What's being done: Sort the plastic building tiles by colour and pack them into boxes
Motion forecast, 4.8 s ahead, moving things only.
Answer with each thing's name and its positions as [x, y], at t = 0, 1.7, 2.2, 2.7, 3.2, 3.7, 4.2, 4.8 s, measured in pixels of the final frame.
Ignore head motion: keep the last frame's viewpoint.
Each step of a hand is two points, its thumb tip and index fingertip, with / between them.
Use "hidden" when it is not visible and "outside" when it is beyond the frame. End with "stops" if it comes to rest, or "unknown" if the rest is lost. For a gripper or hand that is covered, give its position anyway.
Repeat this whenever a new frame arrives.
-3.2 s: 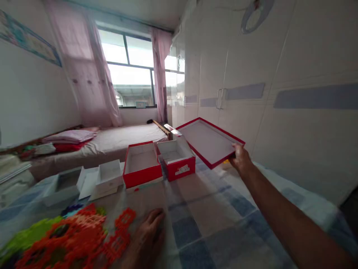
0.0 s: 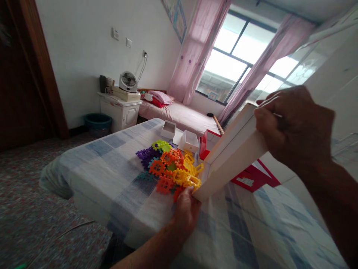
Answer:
red box lid with white interior: [263, 172] [263, 172] [263, 172] [263, 172] [263, 172] [269, 168] [296, 201] [294, 197]
shallow beige box lid: [230, 153] outside [301, 208] [292, 207] [322, 229] stops
left hand: [193, 182]/[197, 178] [239, 203]/[232, 202] [236, 212]/[231, 208] [235, 213]/[230, 208] [237, 214]/[230, 208] [235, 212]/[229, 208] [231, 210]/[227, 207] [229, 210]/[225, 207]
right hand: [263, 108]/[262, 119] outside [314, 221]/[307, 222] [308, 221]/[322, 233] [278, 195]/[283, 181] [278, 191]/[279, 187] [317, 227]/[315, 221] [294, 218]/[298, 214]

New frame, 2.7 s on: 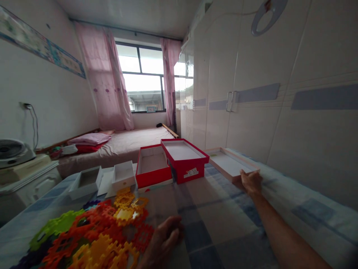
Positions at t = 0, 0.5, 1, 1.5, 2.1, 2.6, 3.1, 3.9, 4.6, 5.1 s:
red box lid with white interior: [183, 151] [183, 151] [191, 152] [226, 161] [222, 159] [230, 158] [219, 160] [216, 161] [214, 161] [211, 163]
shallow beige box lid: [230, 164] [248, 165] stops
left hand: [183, 229]/[183, 222] [184, 230]/[184, 222] [182, 229]/[183, 223] [181, 229]/[182, 222] [180, 229]/[182, 223] [183, 231]/[184, 224] [181, 230]/[183, 223] [183, 231]/[184, 223] [174, 244]/[183, 228] [25, 241]/[23, 238]
right hand: [241, 168]/[252, 168] [210, 170]/[204, 156] [210, 165]/[209, 161] [246, 168]/[244, 164] [235, 173]/[235, 167] [243, 172]/[241, 171] [232, 172]/[228, 170] [223, 178]/[220, 169] [226, 174]/[220, 168] [168, 215]/[165, 200]

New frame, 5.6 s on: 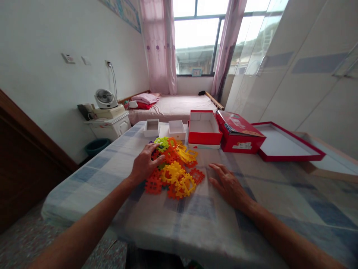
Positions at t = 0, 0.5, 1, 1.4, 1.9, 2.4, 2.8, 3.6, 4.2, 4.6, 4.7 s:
pile of multicoloured plastic tiles: [171, 167] [178, 174] [180, 175] [179, 175] [181, 179] [185, 180] [185, 180] [186, 179] [187, 185] [192, 186] [191, 185]
left hand: [164, 155]/[161, 145] [208, 169]/[209, 162] [156, 145]/[155, 144] [165, 152]/[160, 143] [204, 165]/[212, 159] [185, 140]/[184, 143] [192, 151]/[188, 147] [167, 145]/[164, 142] [204, 153]/[200, 146] [210, 188]/[214, 165] [189, 219]/[198, 175]
right hand: [212, 178]/[208, 166] [214, 176]/[211, 162] [217, 175]/[214, 162] [216, 176]/[213, 163] [217, 174]/[213, 162] [217, 174]/[213, 163] [216, 174]/[213, 161] [221, 169]/[221, 158] [223, 167]/[222, 157] stops

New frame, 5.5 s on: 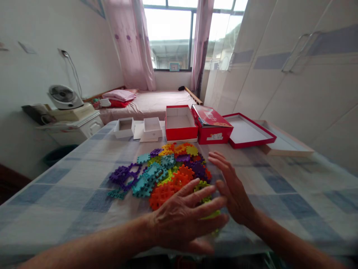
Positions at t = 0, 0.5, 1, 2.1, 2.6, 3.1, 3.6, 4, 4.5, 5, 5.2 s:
pile of multicoloured plastic tiles: [167, 179] [168, 176] [173, 178] [176, 172] [181, 175] [185, 179] [183, 180] [187, 179] [187, 171] stops
left hand: [209, 233]/[220, 211] [150, 182]/[147, 164] [161, 177]/[151, 159] [192, 180]/[195, 165] [174, 173]/[168, 160] [184, 158]/[185, 150] [170, 146]/[172, 145] [169, 194]/[173, 159] [176, 202]/[179, 174] [194, 158]/[189, 143] [167, 148]/[163, 143]
right hand: [217, 178]/[209, 162] [210, 194]/[200, 179] [197, 184]/[196, 162] [199, 179]/[195, 162] [203, 170]/[204, 158] [207, 162]/[207, 151] [186, 148]/[184, 143] [211, 175]/[207, 151] [186, 212]/[178, 179] [204, 154]/[206, 144] [213, 164]/[216, 150]

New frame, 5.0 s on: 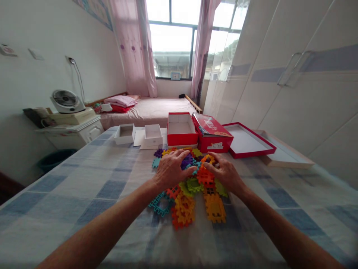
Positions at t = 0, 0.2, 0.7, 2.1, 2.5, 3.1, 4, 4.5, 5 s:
pile of multicoloured plastic tiles: [187, 183] [185, 182] [187, 185] [190, 188] [189, 187] [189, 191] [194, 193] [193, 192] [190, 189]
left hand: [194, 167]/[190, 152] [167, 156]/[163, 150] [182, 166]/[186, 165] [178, 156]/[173, 150] [176, 158]/[170, 154] [183, 153]/[181, 155] [213, 184]/[210, 162] [193, 241]/[201, 187] [177, 217]/[186, 181]
right hand: [205, 163]/[207, 153] [214, 174]/[216, 159] [210, 176]/[213, 164] [182, 167]/[176, 149] [181, 164]/[176, 147] [178, 163]/[174, 150] [207, 167]/[202, 151] [227, 218]/[226, 175] [207, 212]/[212, 174]

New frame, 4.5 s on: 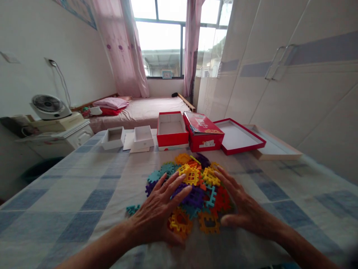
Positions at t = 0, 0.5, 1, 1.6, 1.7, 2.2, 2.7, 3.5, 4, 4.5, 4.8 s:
pile of multicoloured plastic tiles: [186, 194] [183, 190] [178, 193] stops
yellow plastic tile: [211, 176] [211, 176] [211, 176] [211, 176] [206, 176] [235, 165] [253, 170] [250, 172] stops
yellow plastic tile: hidden hidden [182, 156] [182, 156] [182, 156] [182, 156] [182, 156] [182, 156] [182, 156] [180, 154] [183, 148]
left hand: [185, 246]/[192, 188] [169, 221]/[177, 183] [140, 153]/[148, 159] [148, 158]/[154, 163] stops
right hand: [219, 217]/[217, 173] [200, 213]/[203, 173] [216, 169]/[212, 162] [212, 175]/[203, 164] [213, 176]/[203, 167] [236, 163]/[233, 162] [254, 159]/[252, 151] [180, 173]/[181, 165] [174, 165]/[175, 164] [180, 157]/[182, 154] [180, 147]/[182, 141]

